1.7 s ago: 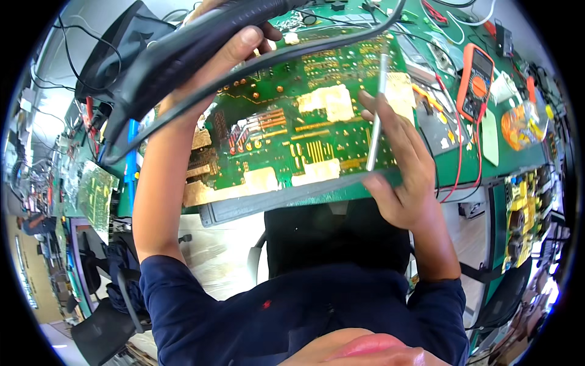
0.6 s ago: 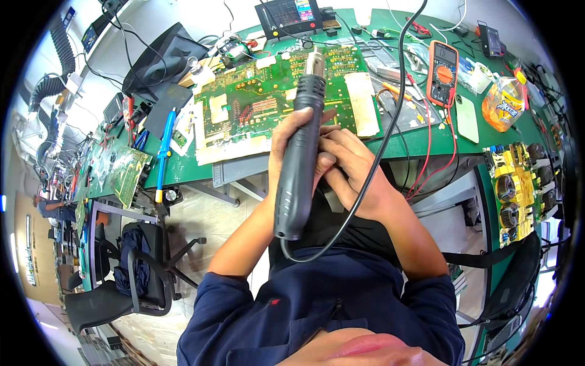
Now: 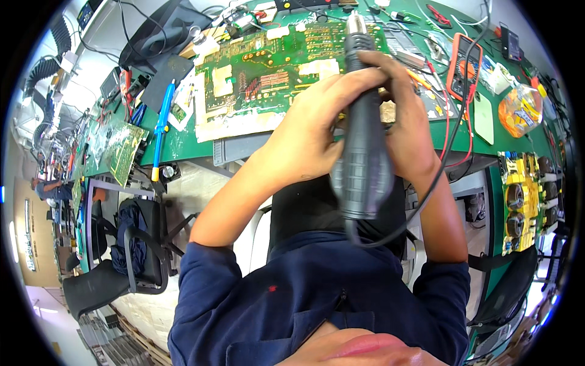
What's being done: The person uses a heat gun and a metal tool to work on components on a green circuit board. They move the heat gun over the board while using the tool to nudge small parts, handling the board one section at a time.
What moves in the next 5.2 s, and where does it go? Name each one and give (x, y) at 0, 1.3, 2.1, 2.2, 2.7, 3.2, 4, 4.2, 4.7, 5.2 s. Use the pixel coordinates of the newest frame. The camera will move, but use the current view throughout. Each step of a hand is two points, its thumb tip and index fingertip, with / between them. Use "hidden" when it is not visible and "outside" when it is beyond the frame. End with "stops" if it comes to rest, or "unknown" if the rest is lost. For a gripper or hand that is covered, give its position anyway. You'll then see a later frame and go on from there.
black heat gun with steel nozzle: (364, 124) (424, 44) (422, 52) (415, 47) (419, 47) (419, 47) (419, 44) (417, 42) (412, 40) (390, 33)
silver metal craft knife: hidden (280, 41) (288, 51) (287, 49) (290, 47) stops
left hand: (367, 134)/(380, 74) (270, 49)/(274, 33) (278, 56)/(289, 44) (275, 55)/(288, 43) (280, 57)/(289, 46) (285, 55)/(291, 46) (286, 55)/(289, 47) (289, 48)/(290, 40) (286, 48)/(286, 43) (291, 48)/(292, 42)
right hand: (353, 115)/(363, 53) (447, 29)/(420, 21) (455, 45)/(433, 36) (447, 42)/(422, 33) (444, 34)/(427, 31) (446, 37)/(428, 32) (445, 35)/(423, 31) (447, 33)/(423, 31) (448, 28)/(417, 32) (411, 6)/(384, 25)

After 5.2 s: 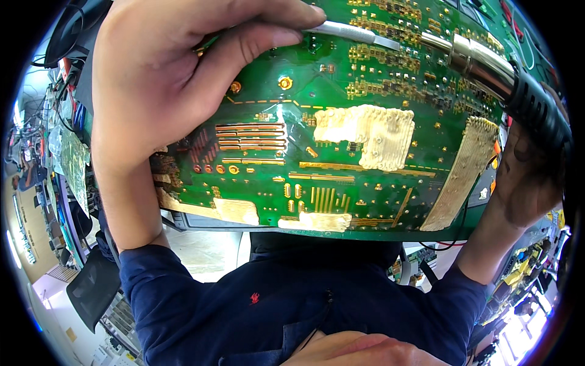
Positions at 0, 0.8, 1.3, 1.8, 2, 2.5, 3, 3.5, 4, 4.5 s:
black heat gun with steel nozzle: (530, 105) (530, 106) (526, 101) (524, 112) (522, 107) (519, 107) (520, 106) (519, 100) stops
silver metal craft knife: (306, 25) (306, 26) (310, 10) (334, 22) (338, 20) (340, 23) (355, 32) (350, 32) (342, 32) (339, 34)
left hand: (295, 33)/(300, 17) (285, 39)/(293, 12) (286, 5)/outside (268, 26)/outside (269, 15)/outside (269, 15)/outside (264, 24)/(331, 4) (271, 28)/(323, 5) (273, 36)/(315, 16) (270, 33)/(318, 13)

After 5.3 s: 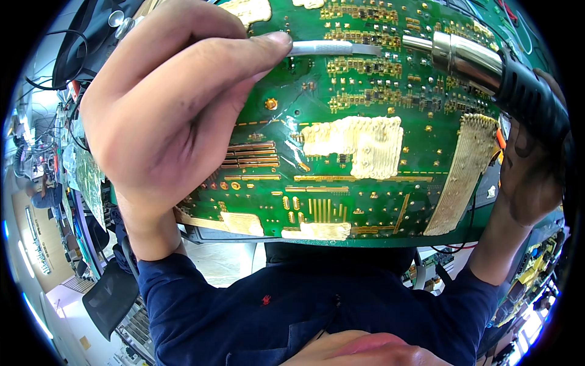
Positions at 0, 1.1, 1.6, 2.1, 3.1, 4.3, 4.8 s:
black heat gun with steel nozzle: hidden (518, 88) (512, 97) (509, 93) (501, 80) (502, 74) (514, 88)
silver metal craft knife: (297, 48) (312, 84) (317, 92) (322, 89) (334, 83) (321, 68) (304, 79)
left hand: (243, 58)/(273, 27) (244, 110)/(297, 90) (257, 124)/(311, 98) (260, 125)/(316, 97) (263, 131)/(312, 112) (255, 100)/(298, 84) (246, 106)/(277, 80)

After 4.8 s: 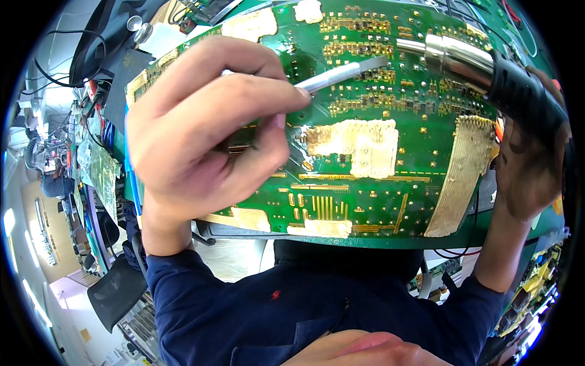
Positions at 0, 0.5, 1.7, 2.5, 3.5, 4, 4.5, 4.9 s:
black heat gun with steel nozzle: (516, 91) (513, 114) (507, 92) (508, 95) (513, 95) (513, 96) (507, 97) (515, 104)
silver metal craft knife: (309, 86) (256, 73) (247, 59) (252, 63) (262, 64) (273, 57) (267, 66) (267, 87)
left hand: (260, 109)/(286, 86) (217, 92)/(222, 70) (216, 76)/(231, 62) (230, 70)/(240, 58) (225, 86)/(238, 71) (219, 85)/(235, 71) (215, 78)/(234, 64) (226, 109)/(242, 90)

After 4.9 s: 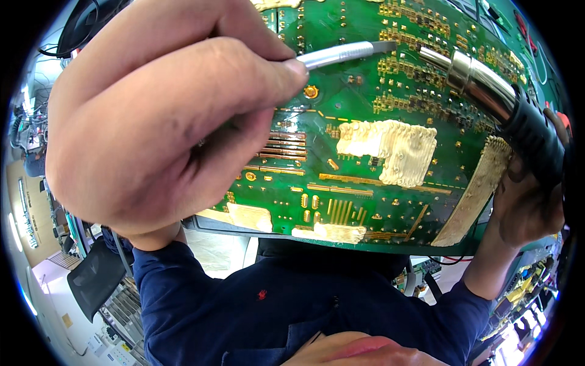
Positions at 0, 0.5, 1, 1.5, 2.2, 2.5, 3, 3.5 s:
black heat gun with steel nozzle: (527, 130) (526, 133) (524, 135) (521, 131) (518, 126) (517, 122) (516, 110) (517, 111)
silver metal craft knife: (306, 62) (325, 86) (334, 104) (314, 96) (309, 43) (316, 23) outside outside
left hand: (243, 82)/(276, 59) (252, 110)/(300, 89) (280, 129)/(310, 114) (257, 119)/(291, 103) (241, 45)/(277, 27) (250, 18)/(294, 2) outside outside

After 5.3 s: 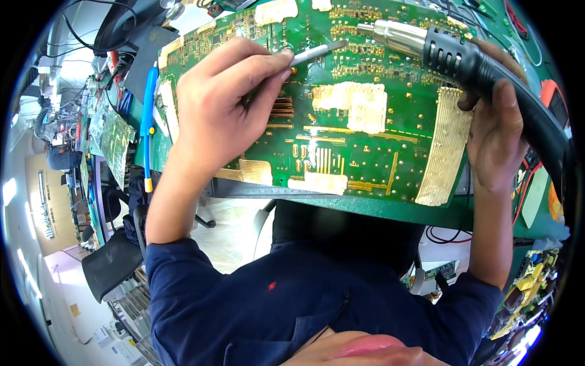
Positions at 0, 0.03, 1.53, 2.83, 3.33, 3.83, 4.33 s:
silver metal craft knife: (300, 58) (298, 59) (311, 62) (318, 55) (308, 64) (304, 62) (297, 60)
left hand: (278, 69)/(288, 55) (279, 70)/(289, 56) (296, 79)/(301, 75) (304, 74)/(306, 72) (292, 78)/(291, 77) (292, 75)/(292, 67) (283, 69)/(285, 59)

